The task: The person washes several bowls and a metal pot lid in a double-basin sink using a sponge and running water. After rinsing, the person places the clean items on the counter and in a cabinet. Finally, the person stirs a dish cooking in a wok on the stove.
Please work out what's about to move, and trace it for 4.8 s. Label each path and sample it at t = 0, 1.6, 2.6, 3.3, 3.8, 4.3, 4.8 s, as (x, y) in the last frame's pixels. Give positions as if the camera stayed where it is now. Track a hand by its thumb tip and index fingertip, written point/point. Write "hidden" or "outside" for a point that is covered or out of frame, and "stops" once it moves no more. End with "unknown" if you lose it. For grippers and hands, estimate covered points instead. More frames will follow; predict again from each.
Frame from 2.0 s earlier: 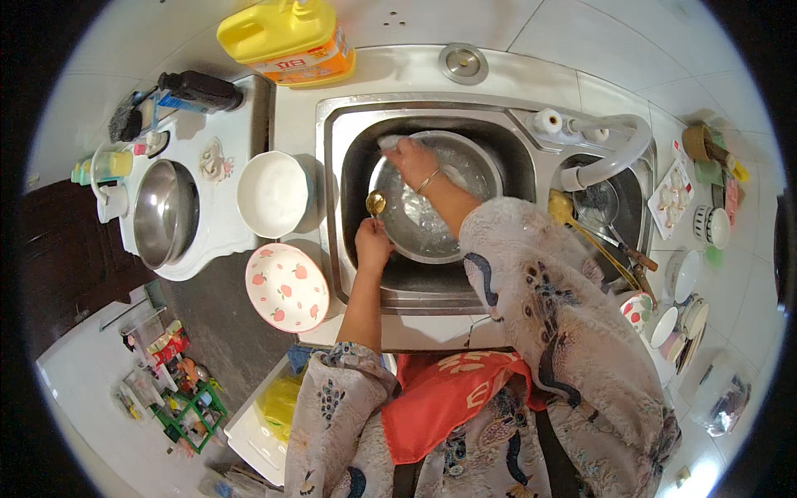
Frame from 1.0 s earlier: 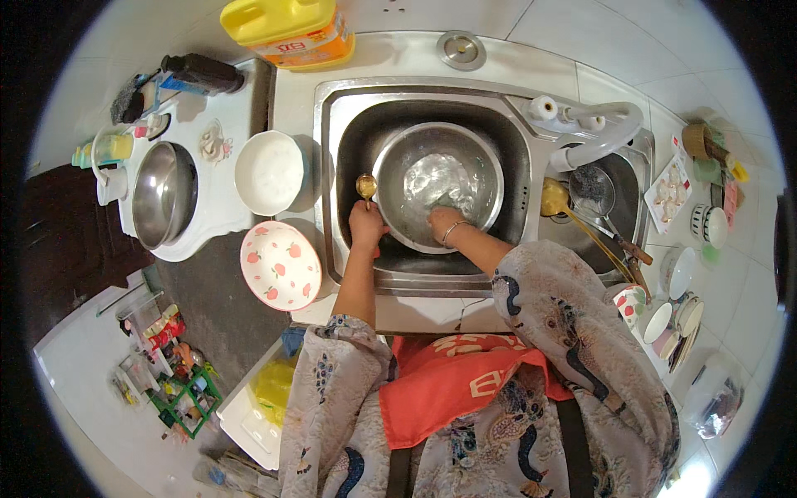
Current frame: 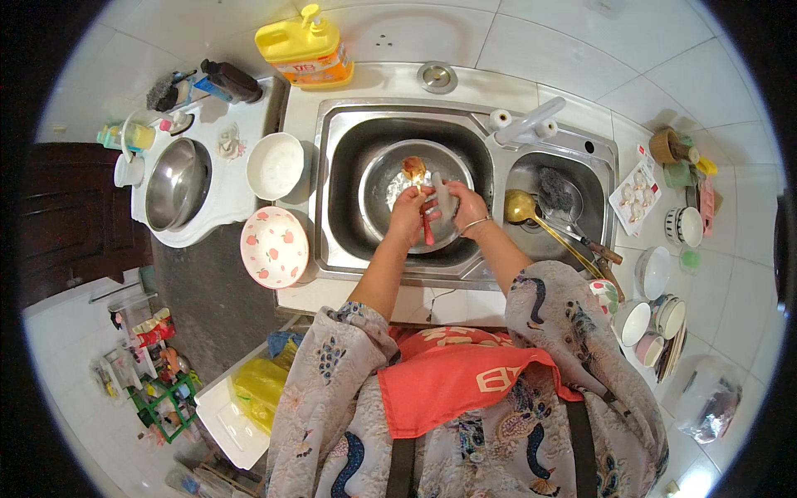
small gold spoon with red handle: (418, 190) (411, 209) (422, 190) (457, 171) (492, 176) (483, 214) (591, 283)
grey dish sponge cloth: (442, 197) (470, 173) (505, 157) stops
blue bowl with white inside: (275, 166) (275, 166) (275, 166) (275, 166) (311, 145) (371, 175) (557, 218)
left hand: (424, 191)/(429, 190) (416, 209)/(420, 208) (427, 198)/(435, 198) (372, 191)/(363, 182) (323, 168)/(330, 165) (347, 188)/(347, 178) (513, 211)/(509, 194)
right hand: (451, 184)/(439, 183) (464, 183)/(470, 170) (472, 180)/(477, 165) (463, 171)/(462, 165) (510, 186)/(510, 180) (493, 222)/(493, 217) (595, 302)/(595, 297)

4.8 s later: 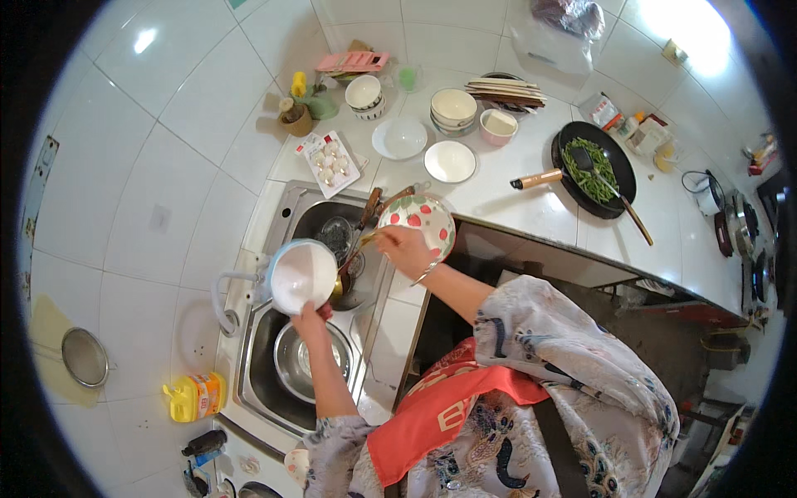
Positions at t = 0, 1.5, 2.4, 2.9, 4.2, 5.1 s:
small gold spoon with red handle: (360, 247) (525, 115) hidden hidden hidden hidden
blue bowl with white inside: (301, 276) (397, 132) stops
pink peach-patterned bowl: (296, 464) (296, 464) (296, 464) (311, 466) (413, 229) (321, 286)
strawberry-patterned bowl: (420, 225) (420, 225) (420, 225) (420, 225) (430, 212) (312, 236)
left hand: (310, 300)/(304, 297) (384, 156)/(389, 171) (312, 359)/(291, 355) (331, 450)/(329, 440) (393, 256)/(398, 269) (319, 291)/(302, 277)
right hand: (380, 240)/(379, 238) (521, 120)/(524, 126) (313, 305)/(306, 296) (349, 382)/(347, 377) (436, 207)/(434, 206) (359, 220)/(343, 198)

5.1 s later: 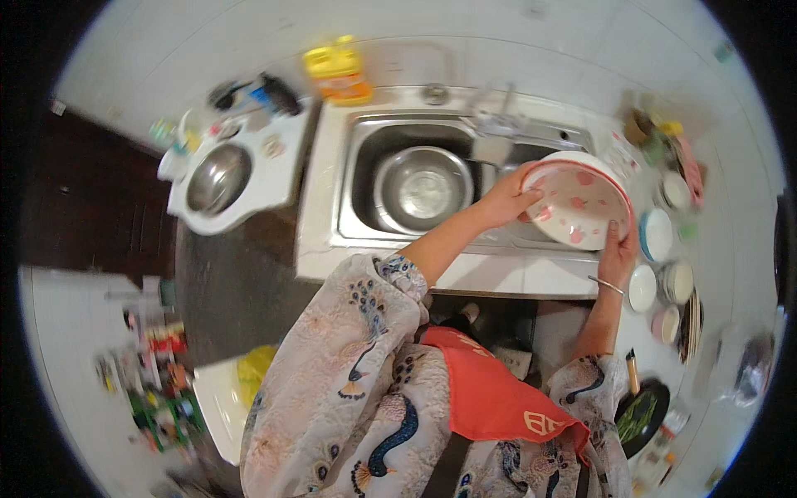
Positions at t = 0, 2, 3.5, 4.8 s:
pink peach-patterned bowl: (577, 204) outside outside outside
strawberry-patterned bowl: (583, 174) (528, 466) outside (531, 497)
left hand: (542, 193)/(545, 172) (512, 466)/(520, 462) (517, 497)/(519, 494) (544, 488)/(536, 486)
right hand: (611, 220)/(623, 200) (509, 483)/(517, 479) outside outside

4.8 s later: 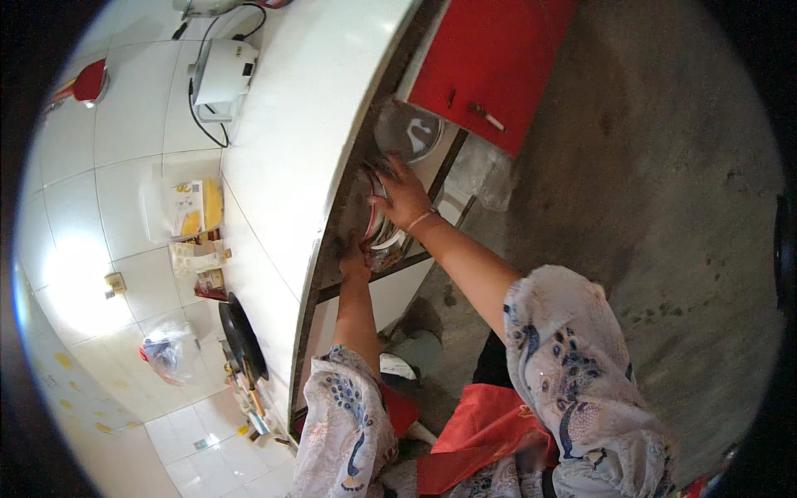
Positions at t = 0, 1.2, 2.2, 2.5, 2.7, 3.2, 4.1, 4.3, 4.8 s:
steel wash basin: (361, 494) (361, 494) (361, 494) (361, 494) (361, 494) (382, 478) (361, 493) (360, 495) (375, 487)
steel ladle with dark wooden handle: hidden hidden (303, 448) (303, 448) (303, 448) (303, 448) (320, 460) (324, 458) (319, 465)
left hand: (351, 230)/(364, 241) (348, 461)/(342, 453) outside outside outside (399, 492)/(403, 496) (362, 491)/(363, 495) (361, 492)/(361, 497) (352, 476)/(357, 479)
right hand: (375, 196)/(377, 164) (341, 453)/(340, 445) (314, 494)/(317, 493) (325, 493)/(330, 491) (338, 491)/(343, 488) (327, 469)/(329, 466) (322, 448)/(323, 443) (329, 448)/(329, 442) (330, 456)/(327, 452)

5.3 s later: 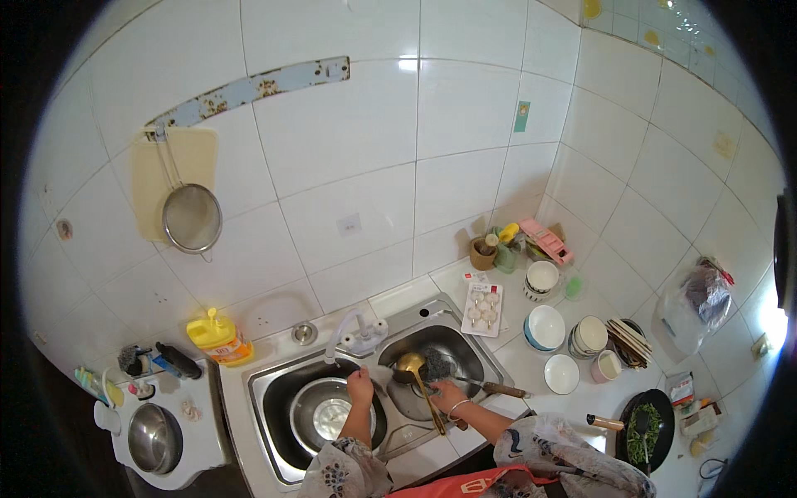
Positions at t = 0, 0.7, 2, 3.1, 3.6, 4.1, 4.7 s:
large steel bowl: (154, 438) (154, 438) (154, 438) (153, 435) (150, 446) (199, 449) (328, 443)
left hand: (365, 367)/(366, 379) (376, 400)/(362, 388) (383, 403)/(385, 388) (167, 445)/(181, 450) (180, 461)/(184, 457) (240, 495)/(237, 492) (281, 483)/(279, 471)
right hand: (430, 396)/(432, 384) (399, 393)/(394, 378) (396, 398)/(388, 390) (300, 435)/(298, 430) (274, 442)/(273, 439) (257, 412)/(262, 395) (360, 389)/(354, 380)

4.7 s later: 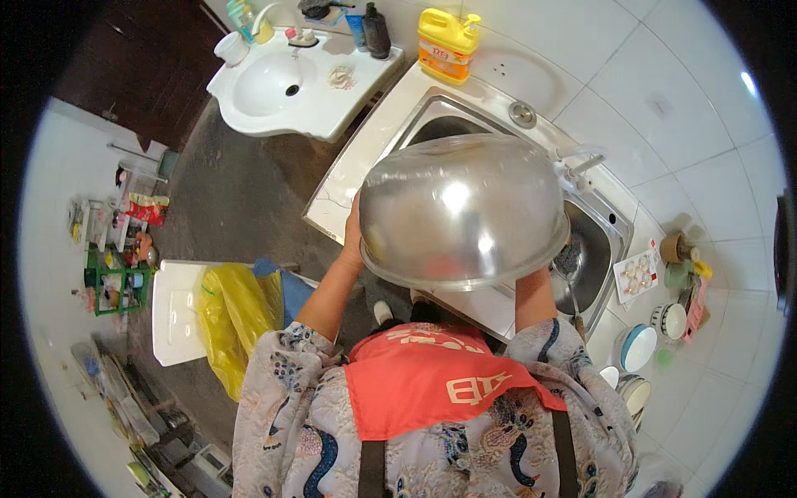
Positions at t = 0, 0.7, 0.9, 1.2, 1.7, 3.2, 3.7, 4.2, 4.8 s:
large steel bowl: (462, 212) (469, 231) (462, 230) (467, 210) (468, 193) (433, 151) (412, 158) (449, 144) (424, 159)
steel wool scrubber: (567, 258) (567, 258) (567, 258) (567, 258) (567, 258) (557, 221) (467, 210) (452, 135) (462, 208)
left hand: (370, 200)/(377, 189) (379, 212)/(389, 204) (378, 216)/(374, 197) (367, 189)/(380, 180) (362, 179)/(388, 164) (341, 133)/(364, 134) (327, 152)/(349, 151) (381, 139)/(386, 135) (347, 156)/(358, 153)
right hand: (526, 202)/(527, 191) (553, 233)/(548, 222) (551, 233)/(545, 223) (543, 221)/(536, 211) (511, 221)/(509, 205) (559, 229)/(568, 225) (461, 214)/(468, 203) (444, 153)/(454, 135) (458, 216)/(470, 202)

